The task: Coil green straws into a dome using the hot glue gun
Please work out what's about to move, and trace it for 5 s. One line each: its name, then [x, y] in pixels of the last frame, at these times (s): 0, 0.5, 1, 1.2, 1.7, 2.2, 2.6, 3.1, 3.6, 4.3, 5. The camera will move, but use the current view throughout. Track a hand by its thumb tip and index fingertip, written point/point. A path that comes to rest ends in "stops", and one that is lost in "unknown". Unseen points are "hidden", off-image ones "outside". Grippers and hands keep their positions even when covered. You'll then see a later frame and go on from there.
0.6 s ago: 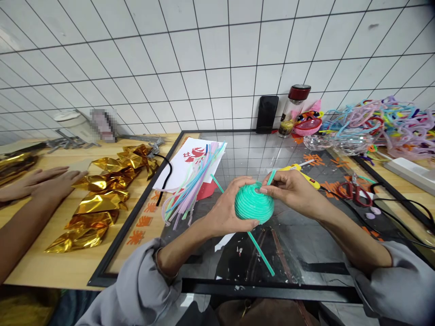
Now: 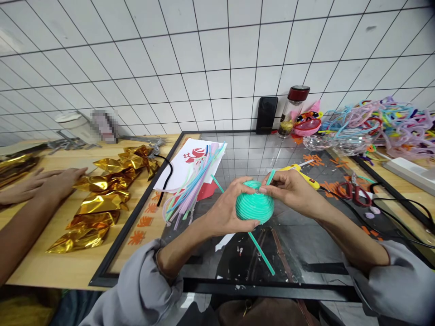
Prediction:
left hand: [256, 226]/[255, 194] [255, 223]/[257, 195] [255, 223]/[259, 195] [255, 223]/[257, 193] [255, 222]/[257, 187] [255, 222]/[260, 193] [255, 222]/[260, 193] [255, 223]/[259, 194] [251, 208]/[248, 192] [230, 180]/[232, 188] [250, 204]/[256, 195]
right hand: [254, 191]/[265, 195] [256, 190]/[262, 193] [256, 192]/[264, 195] [256, 192]/[264, 194] [256, 191]/[263, 195] [256, 191]/[261, 194] [257, 195]/[263, 193] [257, 194]/[256, 192] [258, 194]/[255, 194] stops

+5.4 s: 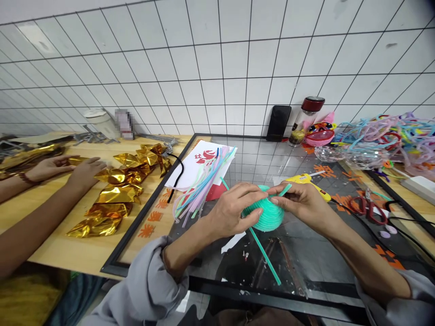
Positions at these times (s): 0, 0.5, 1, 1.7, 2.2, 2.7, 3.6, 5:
left hand: [259, 210]/[268, 199] [260, 211]/[268, 201] [267, 220]/[269, 201] [264, 222]/[268, 203] [267, 222]/[264, 199] [265, 228]/[258, 194] [262, 230]/[264, 195] [264, 231]/[263, 192]
right hand: [268, 200]/[266, 199] [267, 201]/[265, 199] [271, 199]/[265, 199] [272, 197]/[278, 201] [292, 186]/[288, 205] [297, 183]/[310, 185] [304, 187]/[314, 181] [298, 190]/[309, 187]

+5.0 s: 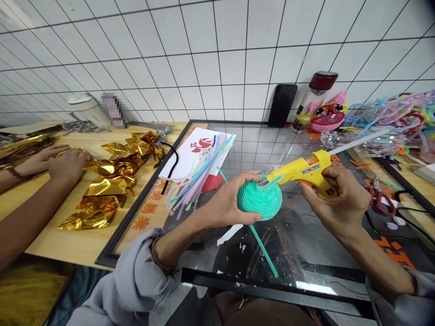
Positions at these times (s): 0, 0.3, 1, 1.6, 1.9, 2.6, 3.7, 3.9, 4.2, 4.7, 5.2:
yellow hot glue gun: [307, 170] [308, 170] [309, 172] [310, 173] [310, 171] [311, 172] [308, 172] [304, 173] [316, 169] stops
right hand: [301, 181]/[315, 178] [304, 181]/[317, 180] [306, 182]/[319, 180] [306, 184]/[321, 182] [306, 183]/[318, 181] [306, 184]/[320, 183] [304, 179]/[311, 175] [301, 180]/[311, 175] [287, 190]/[285, 177] [270, 185]/[268, 187] [272, 182]/[275, 190]

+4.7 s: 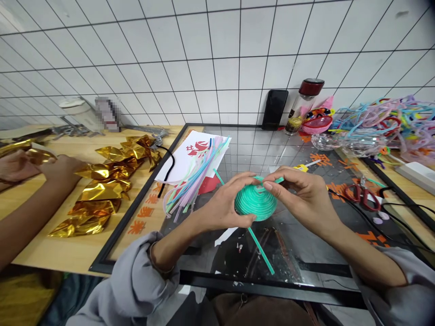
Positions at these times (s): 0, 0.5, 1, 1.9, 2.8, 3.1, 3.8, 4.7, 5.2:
left hand: [255, 220]/[261, 184] [254, 222]/[262, 186] [254, 222]/[261, 186] [253, 221]/[255, 184] [263, 214]/[257, 182] stops
right hand: [265, 184]/[262, 186] [266, 182]/[270, 189] [261, 182]/[265, 188] [261, 183]/[264, 189] [260, 185]/[262, 192] [261, 185]/[262, 190] [261, 181]/[264, 191] [259, 177]/[249, 181] [268, 187]/[271, 190]

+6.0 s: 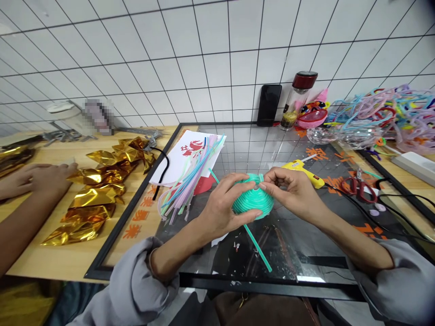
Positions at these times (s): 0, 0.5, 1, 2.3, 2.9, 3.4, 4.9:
left hand: [258, 211]/[257, 186] [249, 190]/[250, 187] [242, 187]/[251, 187] [238, 181]/[242, 184] [249, 191]/[250, 186] [247, 191]/[249, 187] [264, 218]/[250, 184]
right hand: [258, 184]/[268, 191] [258, 187]/[266, 196] [259, 186]/[266, 195] [257, 186]/[266, 194] [258, 186]/[266, 195] [255, 188]/[266, 195] [270, 179]/[269, 182]

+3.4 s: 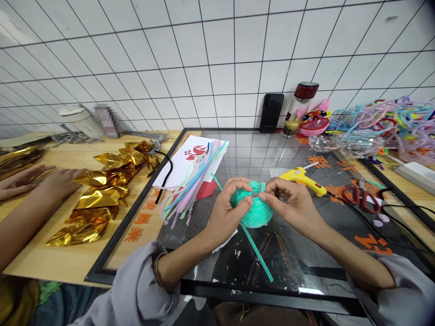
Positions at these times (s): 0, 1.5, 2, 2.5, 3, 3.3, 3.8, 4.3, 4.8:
yellow hot glue gun: [300, 177] [300, 177] [296, 177] [303, 161] [299, 167] [295, 169] stops
left hand: [249, 198]/[251, 194] [265, 226]/[252, 191] [258, 219]/[247, 183] [256, 221]/[246, 182] stops
right hand: [257, 195]/[268, 203] [272, 187]/[271, 189] [294, 182]/[307, 181] [300, 172]/[307, 168] [298, 175]/[306, 172] [294, 177]/[303, 173] [293, 178]/[303, 175] stops

